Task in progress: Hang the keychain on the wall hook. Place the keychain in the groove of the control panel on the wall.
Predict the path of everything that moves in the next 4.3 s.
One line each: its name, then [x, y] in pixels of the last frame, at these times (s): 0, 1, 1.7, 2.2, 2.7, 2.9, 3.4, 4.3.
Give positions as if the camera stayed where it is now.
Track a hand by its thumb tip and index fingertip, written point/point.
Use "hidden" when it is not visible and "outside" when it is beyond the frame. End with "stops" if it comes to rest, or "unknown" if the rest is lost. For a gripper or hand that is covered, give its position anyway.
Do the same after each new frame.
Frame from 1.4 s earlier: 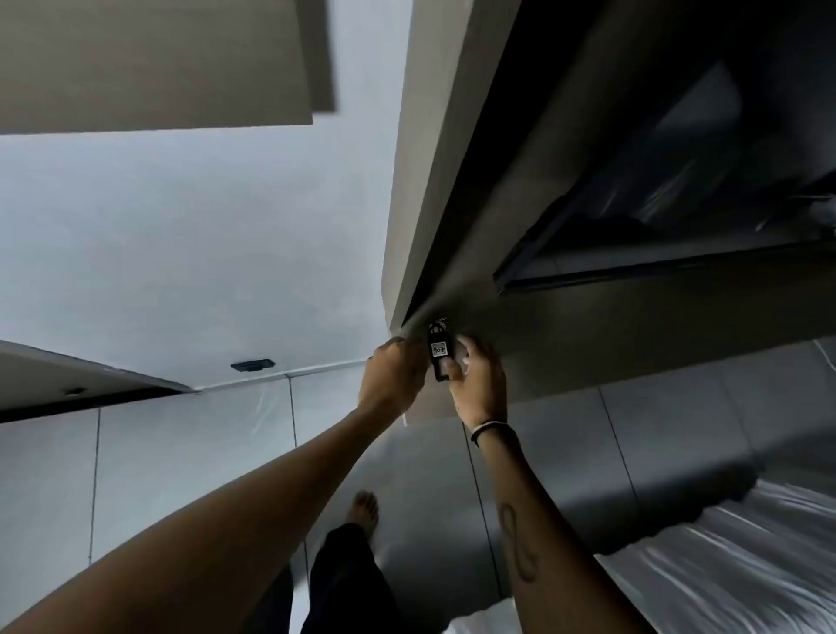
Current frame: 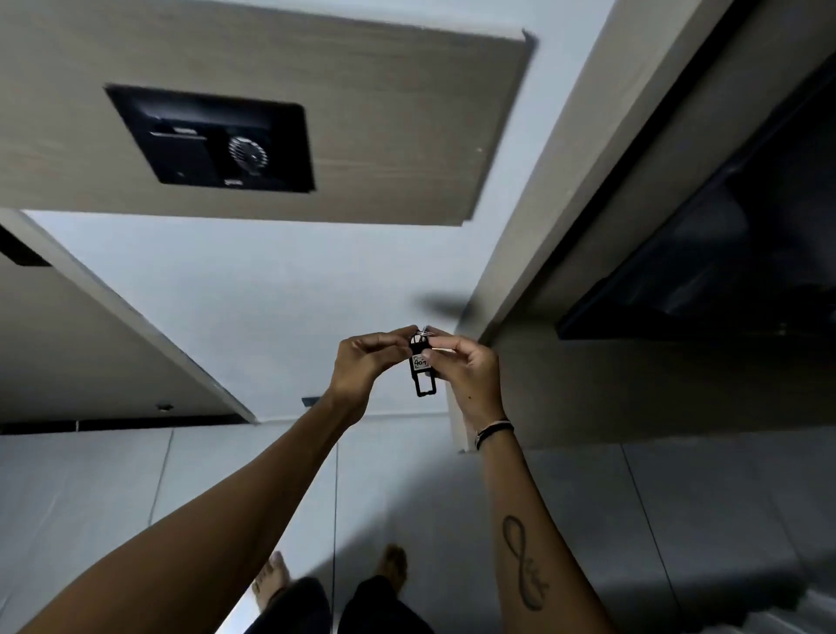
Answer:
black keychain with white label: [421, 363] outside outside outside outside outside [139, 62] [160, 108]
left hand: [407, 356]/[412, 347] outside outside outside outside outside [113, 54]/[102, 33] [128, 92]/[126, 90]
right hand: [428, 358]/[428, 347] outside outside outside outside outside [171, 66]/[166, 36] [180, 99]/[186, 86]

